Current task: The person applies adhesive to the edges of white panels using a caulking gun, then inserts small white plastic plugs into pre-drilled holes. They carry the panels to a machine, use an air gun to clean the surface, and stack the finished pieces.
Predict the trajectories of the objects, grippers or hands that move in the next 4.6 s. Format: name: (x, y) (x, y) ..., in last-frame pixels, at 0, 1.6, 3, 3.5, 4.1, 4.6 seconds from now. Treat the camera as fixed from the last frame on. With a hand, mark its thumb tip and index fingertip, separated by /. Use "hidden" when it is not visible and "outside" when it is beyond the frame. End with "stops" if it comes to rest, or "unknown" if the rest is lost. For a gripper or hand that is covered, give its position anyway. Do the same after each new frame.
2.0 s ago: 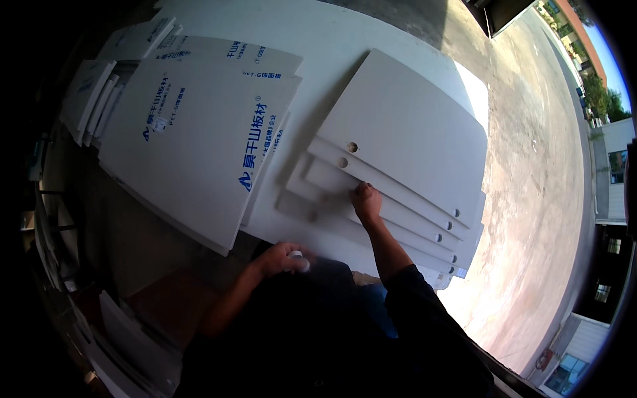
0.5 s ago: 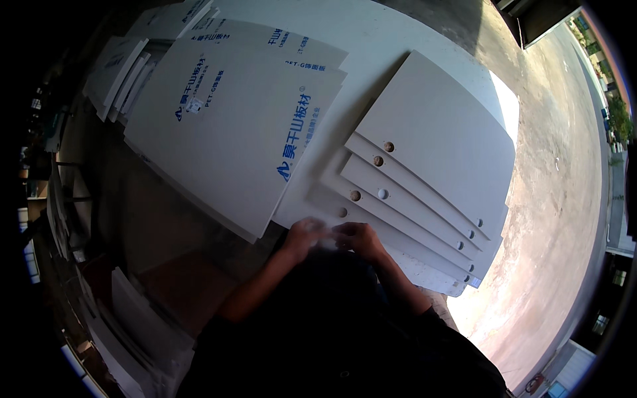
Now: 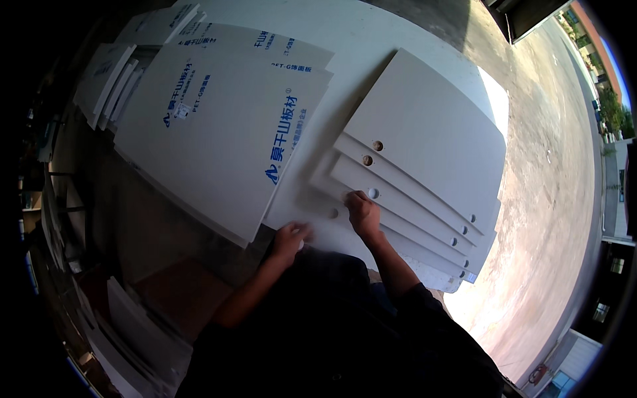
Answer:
white plastic plug: hidden hidden hidden hidden (324, 215) (371, 161)
left hand: (310, 227)/(308, 229) (295, 227)/(305, 233) (300, 224)/(309, 234) (298, 229)/(307, 238) (301, 222)/(313, 227) (291, 222)/(306, 228)
right hand: (352, 204)/(349, 201) (335, 213)/(337, 219) (331, 231)/(336, 215) (327, 229)/(331, 215) (330, 210)/(329, 211) (369, 161)/(377, 164)

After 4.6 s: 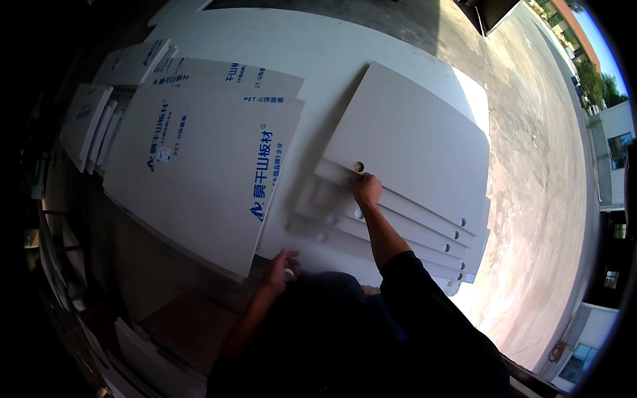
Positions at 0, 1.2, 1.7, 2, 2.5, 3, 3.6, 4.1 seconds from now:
stack of white panels with drilled holes: (414, 159) (414, 159) (414, 159) (414, 159) (414, 159) (413, 161) (406, 167) (406, 171)
white plastic plug: hidden (327, 225) (363, 163) (362, 164) (359, 170) stops
left hand: (282, 251)/(298, 255) (299, 214)/(315, 218) (304, 228)/(317, 235) (289, 238)/(304, 243) (292, 250)/(306, 254) (326, 172)/(310, 162) (315, 158)/(306, 149) (308, 176)/(297, 167)
right hand: (351, 180)/(359, 182) (322, 232)/(318, 223) (362, 165)/(366, 165) (359, 166)/(365, 166) (358, 179)/(354, 169) (379, 199)/(392, 185) (464, 227)/(471, 237) (461, 240)/(468, 245)

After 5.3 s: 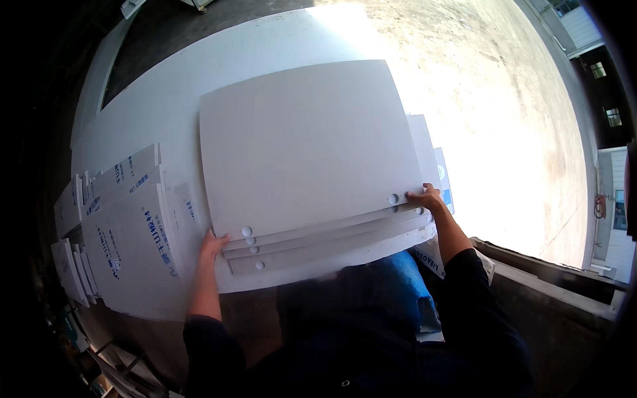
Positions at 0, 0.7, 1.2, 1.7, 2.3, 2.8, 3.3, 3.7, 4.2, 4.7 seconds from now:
stack of white panels with drilled holes: (307, 159) (330, 147) (348, 152) (360, 174) (363, 190) (376, 204) (396, 203) (340, 208) (316, 205) (273, 200)
left hand: (230, 234)/(219, 227) (263, 104)/(246, 74) (282, 83)/(270, 91) (291, 112)/(276, 111) (303, 116)/(288, 121) (317, 135)/(302, 141) (311, 147)/(299, 135) (214, 253)/(217, 264) (228, 239)/(225, 244) (224, 257)/(229, 259)
right hand: (407, 195)/(428, 187) (403, 200)/(418, 189) (406, 204)/(437, 213) (395, 233)/(384, 236) (370, 249)/(363, 246) (369, 270)/(358, 261) (404, 282)/(397, 281) (450, 191)/(454, 194) (444, 185)/(441, 196) (353, 86)/(361, 76)

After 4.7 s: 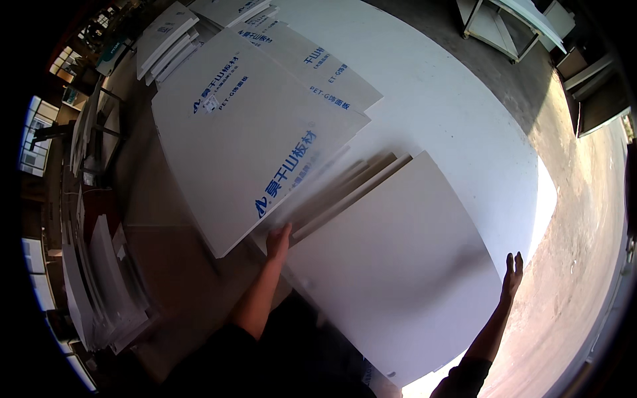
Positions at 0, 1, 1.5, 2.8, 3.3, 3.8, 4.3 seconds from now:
stack of white panels with drilled holes: (398, 267) (367, 232) (497, 334) (442, 323) (399, 330) (307, 376) (307, 376)
white panel with blue lettering: (249, 139) (249, 139) (249, 139) (249, 139) (249, 139) (205, 132) (209, 136)
left hand: (295, 227)/(292, 227) (298, 231)/(299, 234) (329, 186)/(325, 185) (324, 233)/(313, 219) (328, 278)/(318, 254) (240, 315)/(242, 319) (247, 318)/(249, 312)
right hand: (509, 259)/(517, 256) (430, 196)/(442, 195) (461, 348)/(460, 355) (462, 336)/(475, 337) (464, 317)/(476, 323) (255, 214)/(266, 215) (266, 222)/(271, 223)

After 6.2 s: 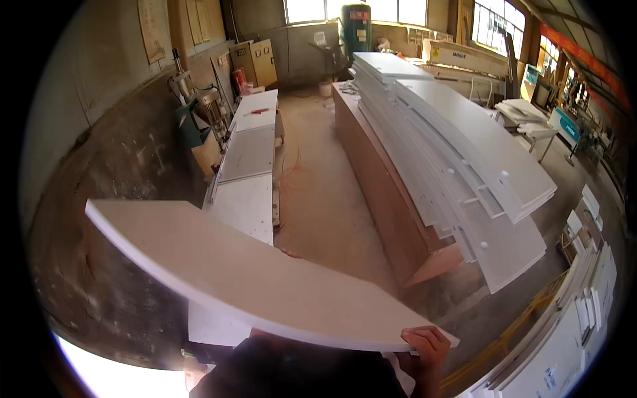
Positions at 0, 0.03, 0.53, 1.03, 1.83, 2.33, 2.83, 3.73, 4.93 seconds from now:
white panel with blue lettering: (269, 284) (268, 288) (278, 222) (300, 157) (237, 78) (277, 114) (253, 139) (257, 170) (252, 179)
left hand: (267, 245)/(278, 233) (265, 246)/(276, 234) (219, 231)/(225, 221) (235, 213)/(238, 208) (248, 112)/(228, 117) (283, 108)/(279, 106) (264, 137)/(258, 136) (288, 177)/(280, 173) (280, 222)/(281, 225)
right hand: (402, 347)/(408, 338) (395, 342)/(397, 334) (347, 233)/(374, 192) (333, 140)/(343, 122) (285, 115)/(278, 121) (274, 147)/(269, 153) (259, 156)/(255, 164) (291, 153)/(289, 161) (278, 164)/(279, 170)

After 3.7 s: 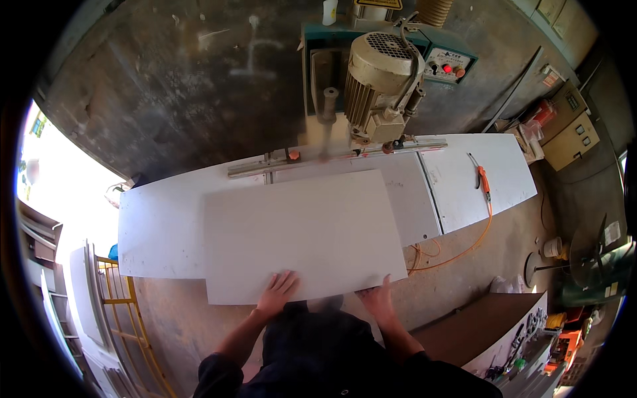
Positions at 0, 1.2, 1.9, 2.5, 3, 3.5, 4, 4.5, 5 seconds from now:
white panel with blue lettering: (304, 237) (305, 219) (309, 222) (306, 220) (306, 220) (308, 218) (321, 215) (336, 215) (333, 217)
orange air gun: (483, 179) (483, 179) (483, 179) (483, 179) (483, 179) (483, 179) (483, 179) (478, 190) (532, 276)
left hand: (286, 295)/(298, 281) (244, 272)/(246, 272) (240, 274)/(244, 273) (236, 276)/(238, 275) (236, 276)/(239, 275) (240, 269)/(241, 275) (366, 279)/(369, 246) (357, 273)/(367, 240) (356, 269)/(368, 236)
right hand: (375, 282)/(365, 276) (368, 252)/(362, 252) (396, 248)/(398, 253) (395, 250)/(398, 253) (395, 250)/(396, 253) (395, 250)/(396, 255) (447, 222)/(461, 218) (475, 209)/(477, 205) (519, 288)/(515, 278)

